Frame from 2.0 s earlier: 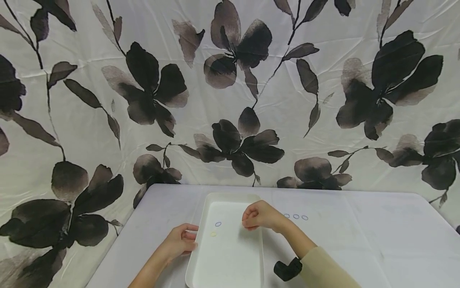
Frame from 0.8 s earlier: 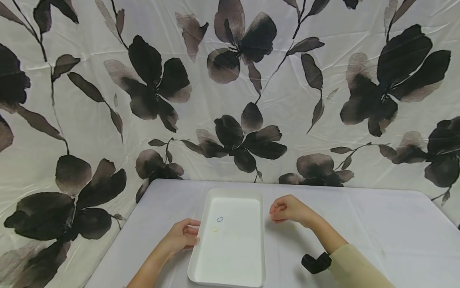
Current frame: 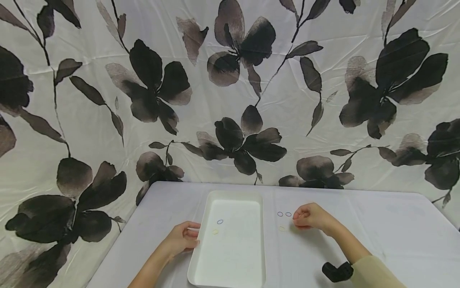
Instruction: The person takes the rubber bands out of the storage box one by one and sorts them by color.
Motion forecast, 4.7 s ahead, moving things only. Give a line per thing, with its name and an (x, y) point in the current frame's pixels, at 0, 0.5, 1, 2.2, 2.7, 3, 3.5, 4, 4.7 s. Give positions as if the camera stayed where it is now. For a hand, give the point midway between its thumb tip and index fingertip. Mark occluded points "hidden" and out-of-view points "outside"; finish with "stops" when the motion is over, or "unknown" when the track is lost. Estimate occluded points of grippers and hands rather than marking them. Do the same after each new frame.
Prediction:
yellow rubber band: (293, 226) (302, 230) stops
right hand: (286, 220) (294, 227) (293, 228) (288, 215) (271, 205) (260, 206) (244, 210) (230, 215) (213, 226)

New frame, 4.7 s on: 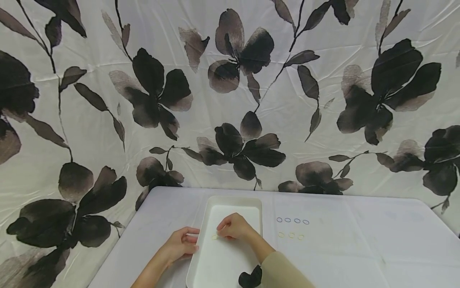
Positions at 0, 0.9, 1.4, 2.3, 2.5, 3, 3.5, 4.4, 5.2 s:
yellow rubber band: (215, 237) (214, 239) (214, 240) (219, 235) (221, 234) (228, 232) (235, 228) (258, 221) (292, 223)
right hand: (212, 231) (209, 235) (210, 237) (214, 230) (216, 229) (222, 226) (228, 222) (250, 215) (283, 215)

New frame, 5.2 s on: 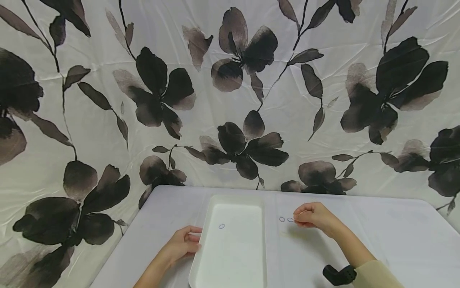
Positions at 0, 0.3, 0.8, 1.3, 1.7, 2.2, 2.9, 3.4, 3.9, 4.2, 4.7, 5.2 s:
yellow rubber band: (295, 222) (304, 228) (311, 236) stops
right hand: (286, 214) (295, 221) (304, 231) (305, 233) (304, 234) (306, 230) (285, 209) (267, 205) (247, 207) (236, 213) (220, 219) (216, 225)

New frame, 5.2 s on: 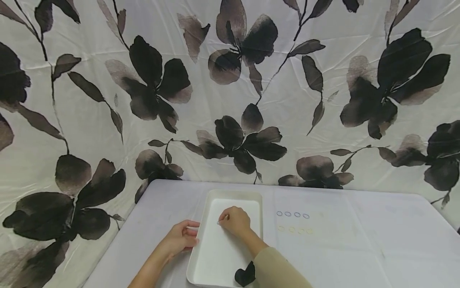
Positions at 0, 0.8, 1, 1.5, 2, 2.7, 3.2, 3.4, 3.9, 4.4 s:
blue rubber band: (219, 221) (223, 221) (226, 218) (239, 212) (252, 210) (286, 211) (305, 212) (309, 213) (314, 215) (314, 216)
right hand: (214, 220) (217, 218) (220, 215) (233, 210) (246, 206) (278, 208) (296, 210) (301, 210) (306, 214) (306, 215)

